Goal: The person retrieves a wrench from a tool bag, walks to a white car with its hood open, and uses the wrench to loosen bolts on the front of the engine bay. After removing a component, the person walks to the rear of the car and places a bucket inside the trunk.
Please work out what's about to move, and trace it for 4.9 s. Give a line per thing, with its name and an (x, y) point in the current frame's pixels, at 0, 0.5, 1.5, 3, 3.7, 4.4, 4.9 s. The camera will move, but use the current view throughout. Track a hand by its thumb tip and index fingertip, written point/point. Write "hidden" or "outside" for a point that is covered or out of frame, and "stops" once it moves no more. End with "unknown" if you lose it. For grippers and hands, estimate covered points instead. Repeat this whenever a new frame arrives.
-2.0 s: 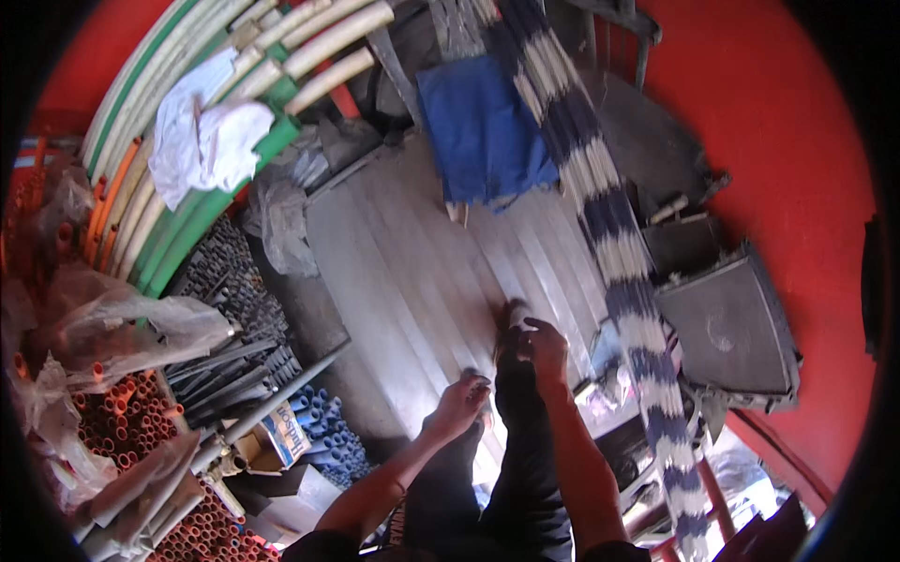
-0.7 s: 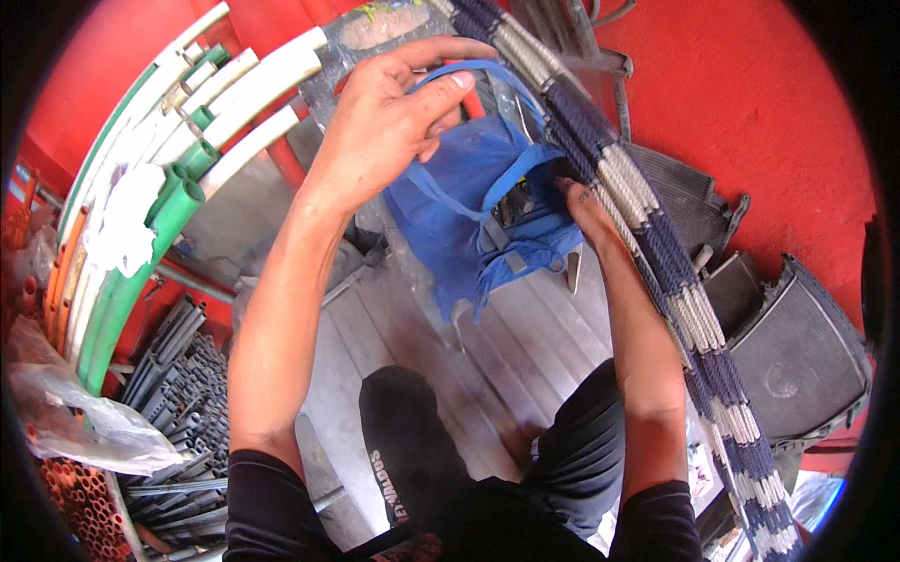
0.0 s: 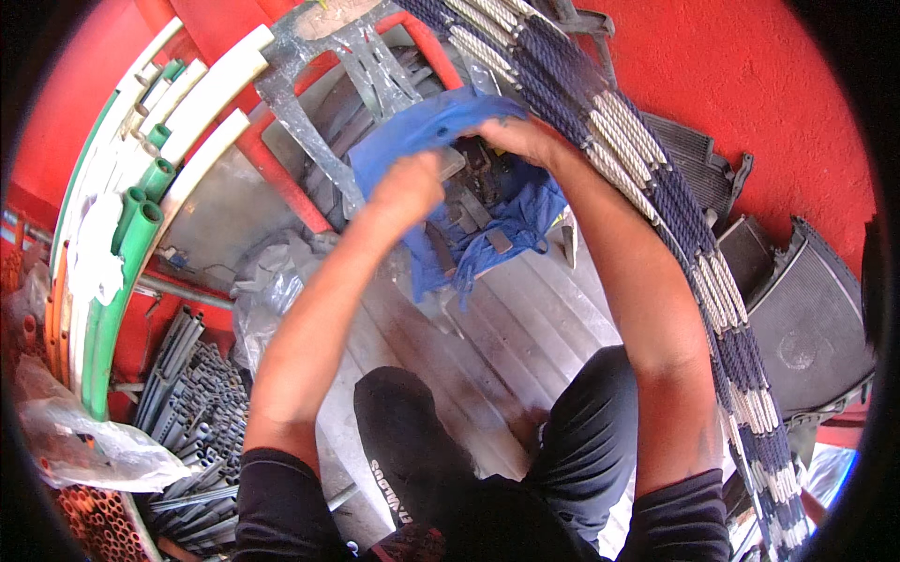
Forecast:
blue fabric tool bag: (461, 190) (465, 186) (472, 184) (479, 184) (484, 183) stops
left hand: (439, 177)/(436, 174) (478, 175)/(476, 167) (466, 133)/(466, 119) (465, 132)/(462, 121) (474, 131)/(470, 121) stops
right hand: (462, 132)/(454, 124) (497, 171)/(492, 161) (491, 135)/(490, 125) (497, 139)/(488, 135) (511, 147)/(499, 130) (527, 154)/(525, 160) (575, 208)/(576, 200)

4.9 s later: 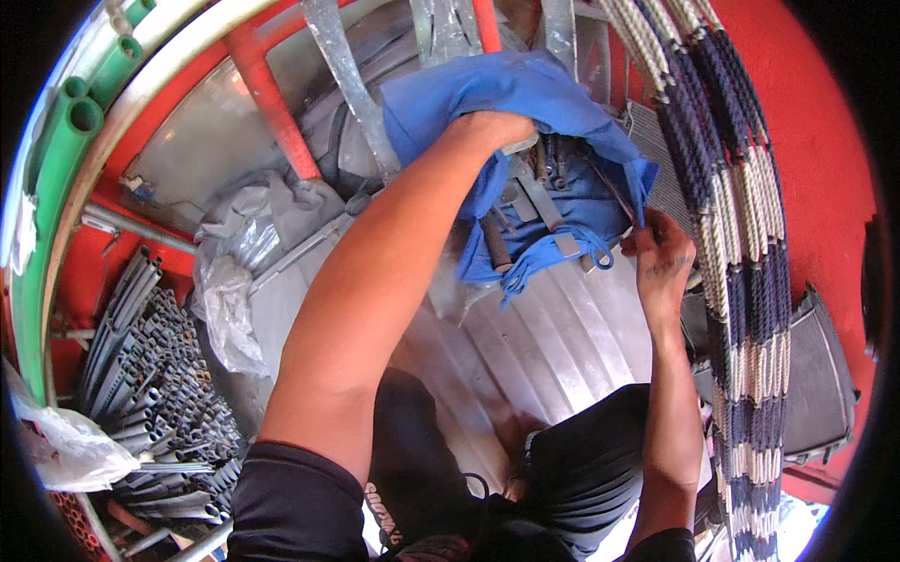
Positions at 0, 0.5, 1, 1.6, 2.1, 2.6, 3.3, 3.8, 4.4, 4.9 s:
blue fabric tool bag: (532, 162) (522, 155) (497, 158) (493, 177) (493, 177) (493, 177) hidden hidden hidden hidden
silver combination wrench: (613, 191) (598, 202) (605, 311) outside hidden hidden hidden hidden hidden hidden
left hand: (545, 105)/(544, 89) (545, 101)/(543, 84) (549, 189)/(534, 182) outside unknown
right hand: (642, 226)/(640, 215) (643, 250)/(634, 241) (639, 382)/(628, 369) unknown

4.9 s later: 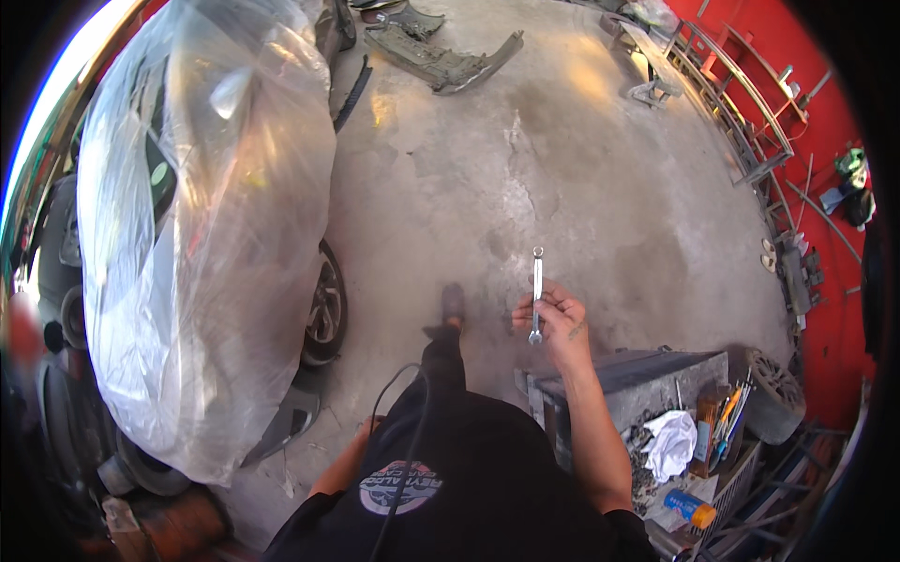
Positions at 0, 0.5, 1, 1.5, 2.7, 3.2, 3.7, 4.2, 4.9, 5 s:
silver combination wrench: (537, 295) (568, 84) (579, 12) outside outside outside outside outside outside outside
left hand: (385, 421)/(388, 418) (436, 135)/(441, 137) (484, 108)/(485, 114) (510, 49)/(507, 54) outside outside outside outside outside outside
right hand: (537, 303)/(529, 286) (574, 90)/(566, 80) (584, 14)/(578, 12) outside outside outside outside outside outside outside

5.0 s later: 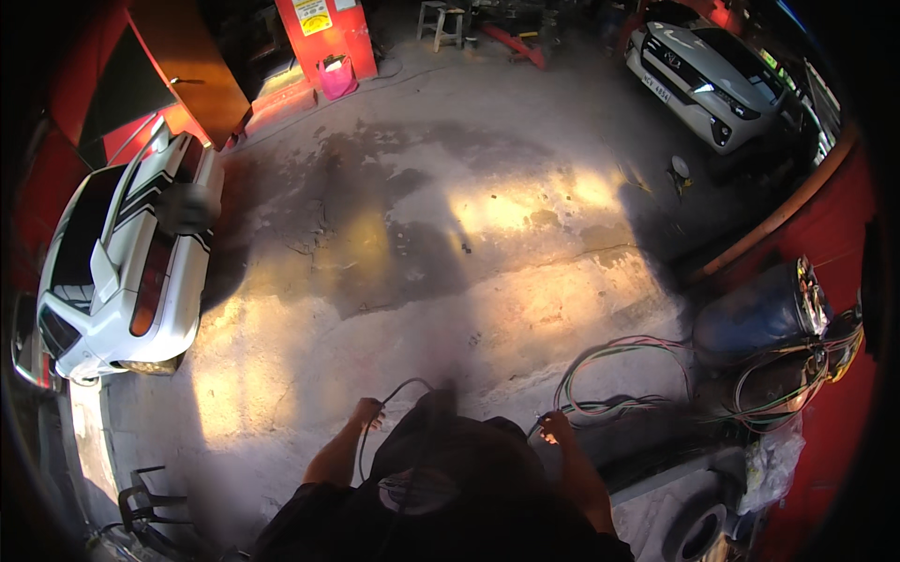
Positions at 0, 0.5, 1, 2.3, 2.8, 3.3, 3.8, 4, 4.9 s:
silver combination wrench: (539, 424) (583, 244) (591, 144) (606, 88) (618, 75) (622, 51) (637, 50) (646, 47) (675, 61)
left hand: (382, 406)/(386, 409) (473, 235)/(474, 236) (486, 195)/(487, 199) (550, 64)/(550, 66) (577, 47)/(577, 49) (584, 45)/(584, 46) (621, 38)/(622, 40) (630, 44)/(630, 46) (667, 52)/(667, 55)
right hand: (542, 419)/(543, 422) (579, 315)/(580, 319) (591, 144)/(589, 145) (607, 88)/(607, 90) (616, 75)/(617, 76) (621, 51)/(621, 52) (637, 49)/(637, 51) (645, 47)/(645, 47) (675, 60)/(676, 62)

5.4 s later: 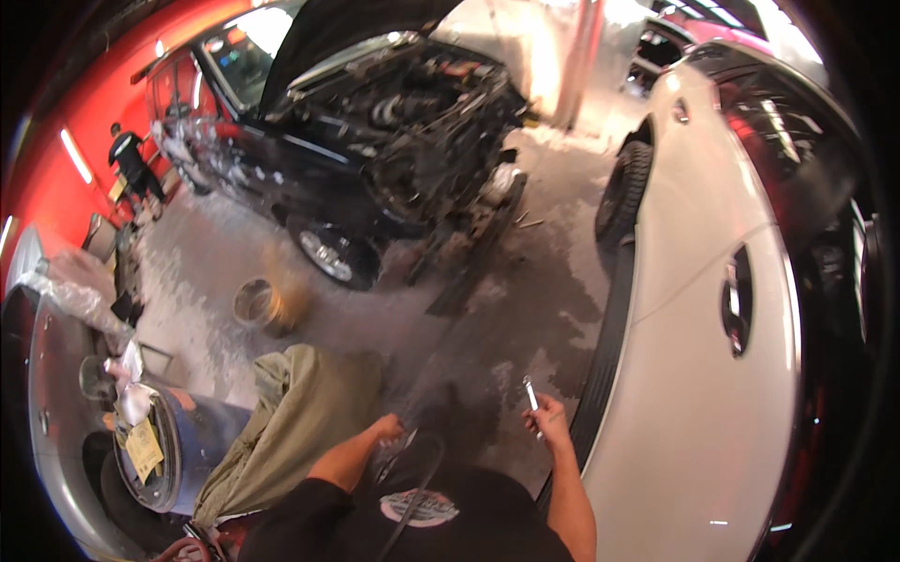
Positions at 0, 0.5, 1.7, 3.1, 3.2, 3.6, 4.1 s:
silver combination wrench: (533, 405) (507, 301) (416, 218) (427, 229) (426, 224) (424, 216) (428, 228)
left hand: (400, 430)/(402, 432) (418, 308)/(418, 312) (397, 215)/(399, 213) (416, 238)/(419, 241) stops
right hand: (532, 414)/(529, 396) (510, 307)/(506, 301) (422, 210)/(424, 212) (430, 218)/(427, 218) (426, 214)/(424, 212) (427, 208)/(426, 207) (424, 133)/(423, 126)

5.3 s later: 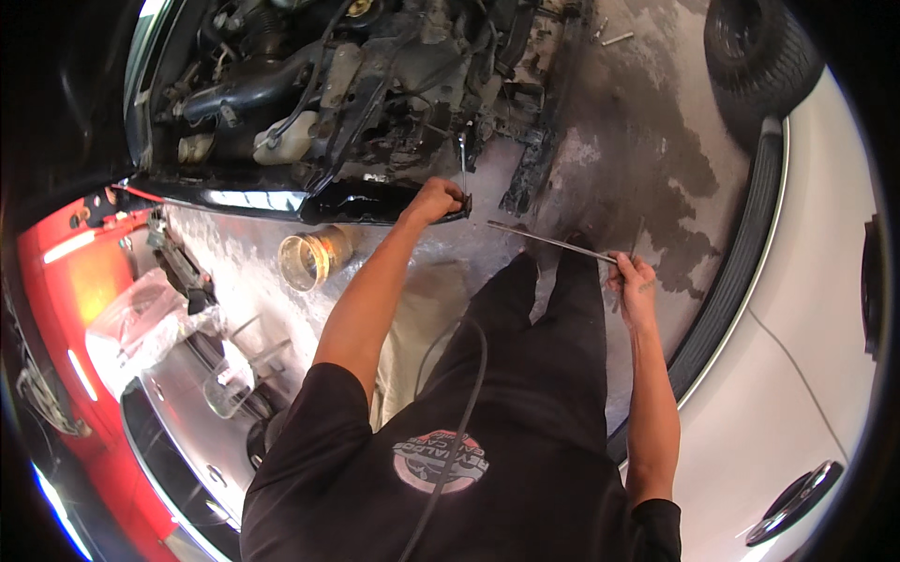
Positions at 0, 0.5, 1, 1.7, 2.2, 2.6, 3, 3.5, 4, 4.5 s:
T-handle socket wrench: (557, 243) (541, 239) stops
left hand: (459, 207)/(461, 199) (452, 209)/(455, 203) (451, 209)/(453, 203) (458, 200)/(454, 201) (457, 202)/(454, 201) (457, 200)/(454, 198) (454, 203)/(451, 201) (463, 187)/(452, 204) stops
right hand: (623, 253)/(613, 255) (605, 251)/(596, 253) (600, 247)/(588, 251) (600, 250)/(601, 252) (614, 248)/(602, 245) (605, 262)/(601, 250) (602, 257)/(606, 249) (602, 251)/(603, 247) (612, 254)/(602, 241) (605, 263)/(597, 258)

